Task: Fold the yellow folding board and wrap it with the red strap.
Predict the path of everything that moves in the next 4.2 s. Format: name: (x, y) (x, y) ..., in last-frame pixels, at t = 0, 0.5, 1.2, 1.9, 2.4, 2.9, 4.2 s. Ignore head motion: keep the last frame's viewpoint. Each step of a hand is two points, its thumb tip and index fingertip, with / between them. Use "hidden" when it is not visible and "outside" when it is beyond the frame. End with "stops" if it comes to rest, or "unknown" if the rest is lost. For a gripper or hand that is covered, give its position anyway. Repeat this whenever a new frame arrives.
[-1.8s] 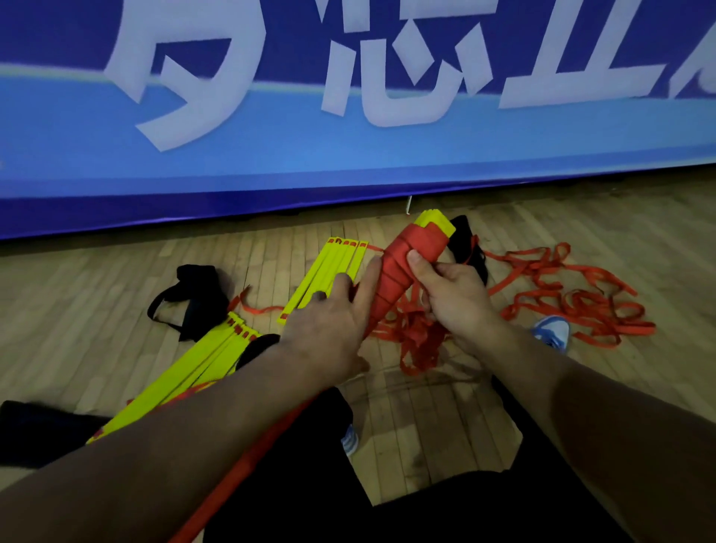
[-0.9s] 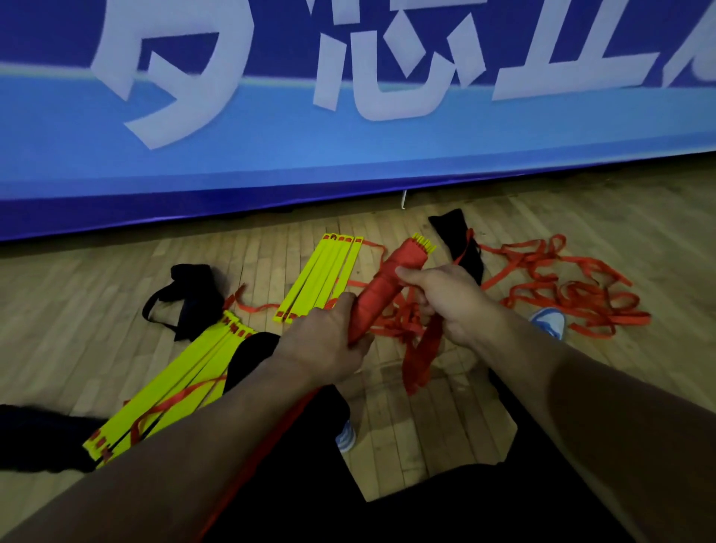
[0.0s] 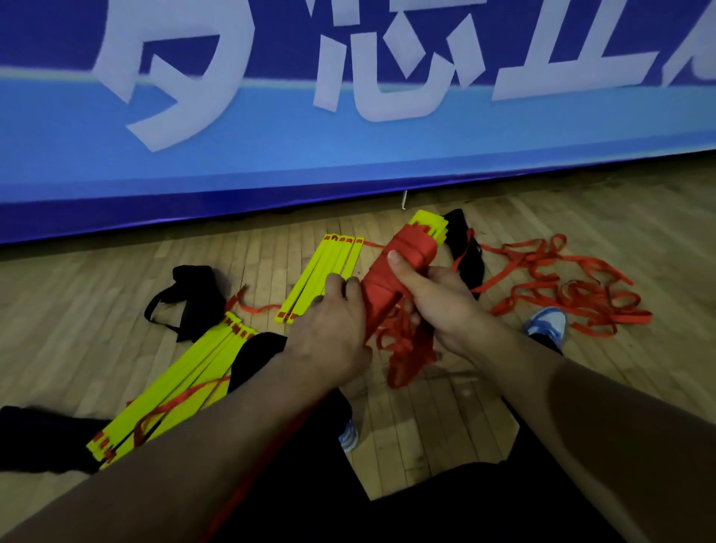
yellow slat bundle wrapped in red: (369, 308) (377, 315) (365, 317) (347, 343) (337, 326) (363, 323) (358, 324)
red strap: (407, 349) (418, 352) (411, 356) (416, 365) (414, 365) (412, 378) (412, 367)
left hand: (375, 349)/(356, 290) (395, 366)/(374, 281) (369, 332)/(383, 243) (379, 335)/(384, 292) (367, 327)/(366, 252) (386, 341)/(375, 253) (366, 343)/(375, 246)
right hand: (389, 253)/(397, 289) (395, 266)/(406, 290) (380, 259)/(397, 291) (395, 271)/(394, 297) (382, 273)/(378, 285) (381, 273)/(386, 291) (386, 269)/(381, 291)

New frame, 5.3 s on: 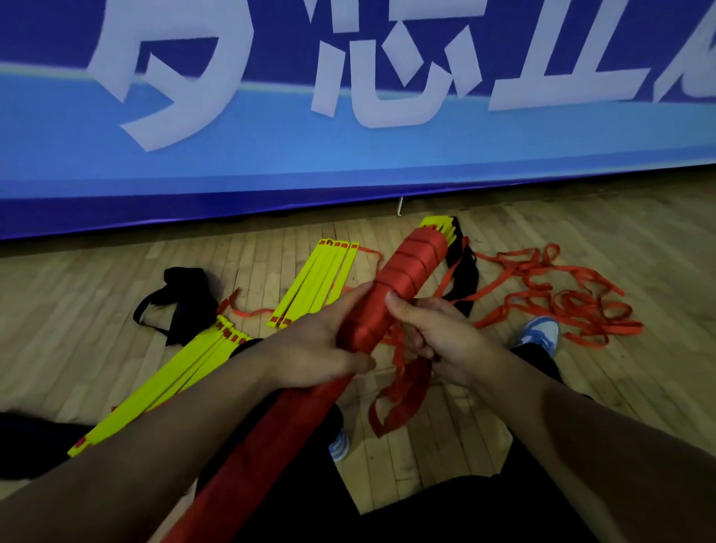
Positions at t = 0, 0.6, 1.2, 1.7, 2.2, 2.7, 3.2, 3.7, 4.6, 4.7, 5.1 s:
yellow slat bundle wrapped in red: (341, 353) (346, 363) (344, 349) (345, 360) (337, 341) (339, 339) (341, 342) (351, 338) (337, 321) (339, 314) (329, 312)
red strap: (407, 389) (408, 386) (403, 385) (407, 401) (406, 387) (402, 387) (395, 397) (393, 396) (413, 350) (405, 329) (378, 367)
left hand: (379, 361)/(377, 276) (383, 363)/(387, 292) (376, 361)/(371, 306) (381, 355)/(377, 286) (361, 357)/(370, 293) (355, 367)/(355, 278) (352, 372)/(342, 291) (370, 381)/(350, 285) (348, 343)/(340, 268) (348, 335)/(341, 263) (337, 332)/(328, 262)
right hand: (383, 293)/(394, 327) (391, 285)/(408, 327) (394, 286)/(393, 323) (395, 298)/(393, 323) (383, 293)/(378, 318) (363, 311)/(362, 323) (352, 305)/(358, 329) (367, 289)/(373, 319) (423, 266)/(406, 254) (423, 251)/(405, 228) (361, 311)/(356, 297)

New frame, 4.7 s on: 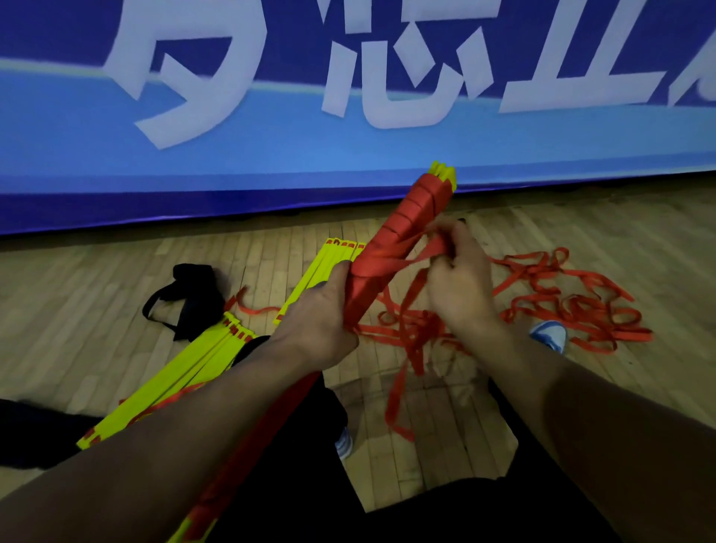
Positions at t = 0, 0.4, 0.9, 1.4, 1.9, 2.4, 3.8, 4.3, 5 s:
yellow slat bundle wrapped in red: (348, 313) (338, 311) (339, 307) (334, 317) (353, 329) (339, 311) (354, 328) (370, 327) (368, 330)
red strap: (414, 330) (386, 367) (378, 374) (418, 402) (415, 412) (408, 394) (423, 409) (409, 401) (424, 395)
left hand: (357, 335)/(351, 263) (346, 332)/(338, 262) (347, 328)/(341, 257) (351, 344)/(337, 265) (380, 340)/(380, 294) (356, 337)/(357, 322) (384, 340)/(393, 264) (384, 363)/(372, 271) (395, 367)/(372, 343)
right hand: (433, 253)/(416, 230) (370, 310)/(365, 297) (364, 283)/(354, 309) (375, 289)/(381, 319) (397, 291)/(383, 311) (383, 276)/(380, 302) (396, 284)/(390, 314) (388, 279)/(389, 310) (383, 276)/(384, 321)

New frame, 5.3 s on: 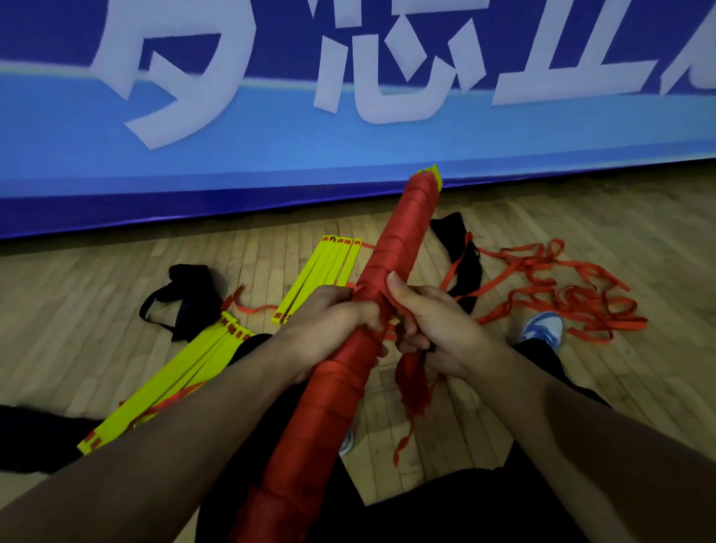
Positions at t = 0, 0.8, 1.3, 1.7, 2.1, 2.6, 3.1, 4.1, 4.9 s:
yellow slat bundle wrapped in red: (358, 336) (356, 331) (352, 327) (352, 324) (349, 317) (349, 320) (358, 316) (380, 269) (345, 266)
red strap: (414, 383) (411, 390) (413, 390) (429, 386) (417, 378) (431, 388) (421, 392) (409, 351) (406, 351)
left hand: (374, 326)/(380, 324) (395, 348)/(373, 295) (390, 332)/(371, 296) (377, 339)/(360, 271) (384, 328)/(352, 260) (371, 326)/(363, 265) (394, 321)/(374, 281) (364, 310)/(375, 281) (341, 299)/(347, 289)
right hand: (388, 274)/(396, 313) (378, 276)/(401, 318) (383, 271)/(396, 319) (373, 285)/(377, 310) (375, 269)/(382, 305) (372, 289)/(374, 311) (373, 281)/(370, 307) (398, 254)/(386, 259) (368, 278)/(363, 259)

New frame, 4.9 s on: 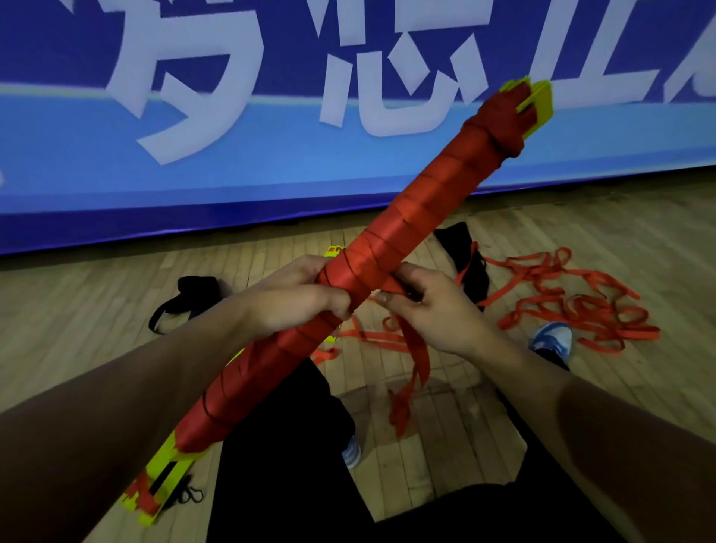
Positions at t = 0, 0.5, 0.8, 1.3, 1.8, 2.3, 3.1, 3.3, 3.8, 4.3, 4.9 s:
yellow slat bundle wrapped in red: (352, 280) (344, 274) (350, 280) (366, 299) (359, 310) (374, 314) (373, 311) (377, 312) (361, 304) (361, 317) (356, 347)
red strap: (414, 364) (392, 352) (389, 353) (417, 394) (428, 390) (424, 382) (439, 381) (433, 392) (437, 377) (426, 388) (422, 401)
left hand: (349, 313)/(355, 302) (341, 310)/(347, 299) (337, 316)/(346, 306) (364, 325)/(355, 277) (388, 326)/(379, 313) (392, 329)/(387, 315) (400, 336)/(379, 312) (398, 335)/(368, 283) (384, 331)/(366, 282) (383, 310)/(378, 329) (394, 328)/(391, 336)
right hand: (376, 292)/(370, 272) (375, 287)/(379, 264) (369, 294)/(363, 283) (375, 249)/(373, 304) (376, 271)/(384, 311) (382, 281)/(393, 306) (388, 267)/(393, 304) (390, 272)/(399, 305) (392, 261)/(388, 306) (386, 286)/(382, 317) (395, 283)/(390, 321)

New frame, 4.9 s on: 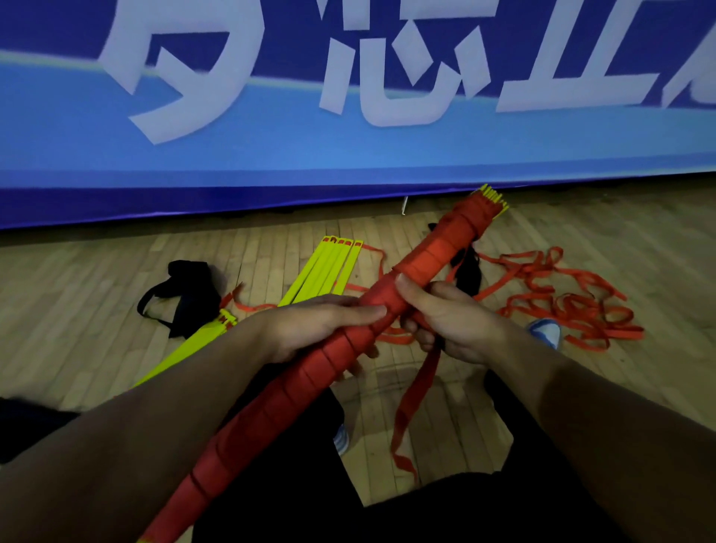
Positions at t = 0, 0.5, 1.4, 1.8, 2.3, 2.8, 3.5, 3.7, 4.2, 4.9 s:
yellow slat bundle wrapped in red: (352, 334) (366, 314) (359, 310) (365, 317) (360, 317) (359, 328) (350, 330) (355, 338) (332, 333) (340, 340)
red strap: (416, 390) (420, 386) (424, 375) (436, 364) (450, 374) (449, 359) (442, 369) (443, 364) (446, 369) (459, 374)
left hand: (392, 316)/(387, 324) (401, 336)/(356, 295) (397, 308)/(387, 309) (397, 317)/(361, 291) (404, 279)/(375, 300) (390, 264)/(384, 309) (396, 263)/(391, 299) (384, 252)/(381, 296) (397, 319)/(366, 294) (397, 292)/(390, 309)
right hand: (395, 271)/(387, 310) (385, 258)/(389, 301) (393, 271)/(381, 285) (387, 261)/(393, 298) (392, 256)/(402, 299) (395, 254)/(399, 296) (388, 250)/(403, 282) (393, 242)/(405, 280) (392, 247)/(409, 289) (399, 257)/(408, 291)

